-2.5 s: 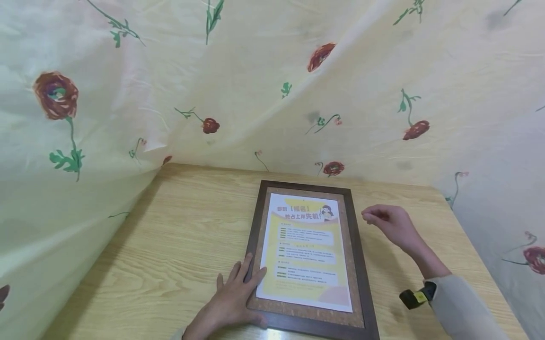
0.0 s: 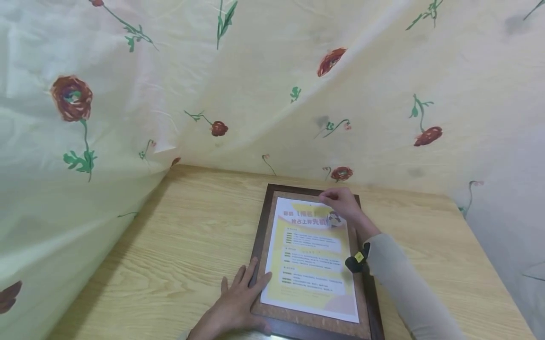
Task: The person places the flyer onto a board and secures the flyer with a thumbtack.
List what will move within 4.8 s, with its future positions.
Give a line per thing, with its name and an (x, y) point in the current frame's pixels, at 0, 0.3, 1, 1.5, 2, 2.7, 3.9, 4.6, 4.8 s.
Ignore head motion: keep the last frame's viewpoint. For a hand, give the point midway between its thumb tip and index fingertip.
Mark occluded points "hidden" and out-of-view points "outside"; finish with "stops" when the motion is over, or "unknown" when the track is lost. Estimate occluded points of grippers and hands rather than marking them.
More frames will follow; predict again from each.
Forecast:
small metal thumbtack: (319, 197) (317, 197) (312, 199) stops
right hand: (329, 197) (327, 197) (323, 198) stops

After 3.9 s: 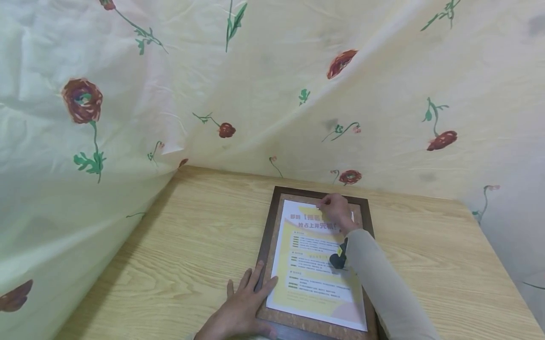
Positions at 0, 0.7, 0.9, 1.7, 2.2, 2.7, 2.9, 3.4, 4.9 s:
right hand: (328, 204) (328, 205) (328, 205) (328, 205) (329, 206) (329, 206) (329, 206) (329, 205) (347, 192)

